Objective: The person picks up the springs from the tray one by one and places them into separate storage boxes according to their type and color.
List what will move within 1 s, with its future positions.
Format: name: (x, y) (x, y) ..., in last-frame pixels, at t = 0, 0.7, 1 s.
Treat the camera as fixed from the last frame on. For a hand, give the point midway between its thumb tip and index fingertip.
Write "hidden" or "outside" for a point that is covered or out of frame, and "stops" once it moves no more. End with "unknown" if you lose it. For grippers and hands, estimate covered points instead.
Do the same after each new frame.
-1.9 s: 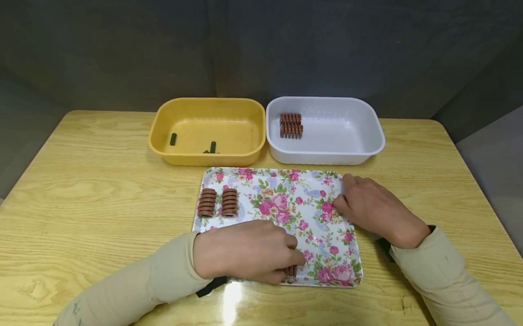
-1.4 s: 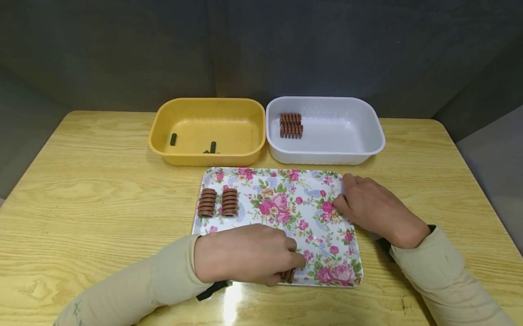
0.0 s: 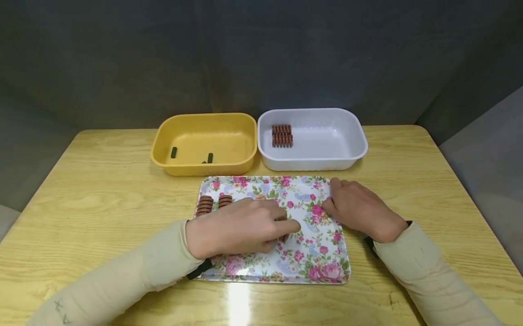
brown coil spring: (283, 237) (285, 191) (282, 171)
left hand: (290, 230) (292, 189) (294, 173)

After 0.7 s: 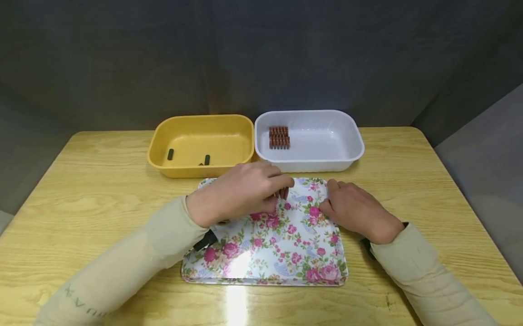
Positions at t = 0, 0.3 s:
brown coil spring: (282, 193) (280, 172)
left hand: (289, 190) (291, 175)

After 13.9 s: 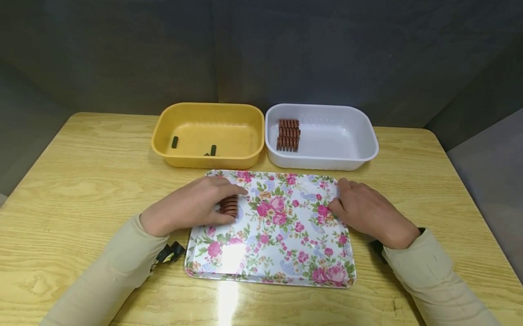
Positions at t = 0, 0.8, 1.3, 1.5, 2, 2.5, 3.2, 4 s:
brown coil spring: (230, 206) (229, 207) (230, 206) (230, 206) (230, 203) (229, 197) (239, 185) (278, 161)
left hand: (250, 206) (247, 207) (247, 206) (248, 206) (248, 206) (247, 202) (258, 190) (291, 163)

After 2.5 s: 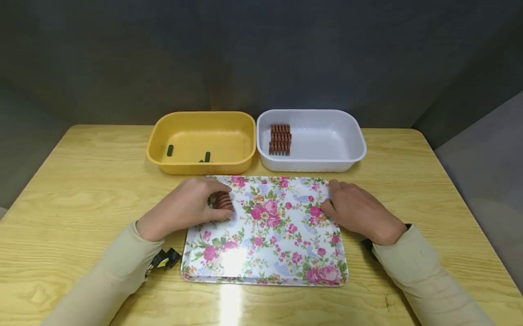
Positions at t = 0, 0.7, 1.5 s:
brown coil spring: (223, 201) (232, 188) (268, 164)
left hand: (240, 205) (251, 193) (281, 166)

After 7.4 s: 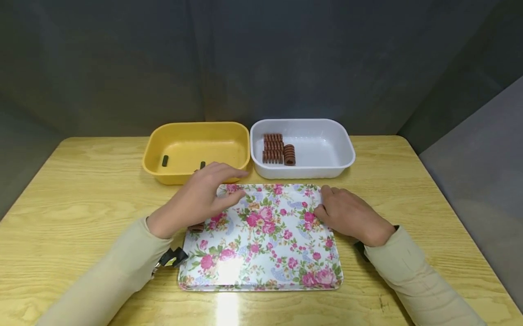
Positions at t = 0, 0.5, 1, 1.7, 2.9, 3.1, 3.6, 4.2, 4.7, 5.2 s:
brown coil spring: (197, 225) (197, 225) (197, 225) (196, 216) (208, 214) (208, 214) (209, 210) stops
left hand: (255, 184) (240, 186) (226, 198) (203, 213) (220, 220) (220, 219) (222, 210) (223, 209) (225, 211) (224, 214)

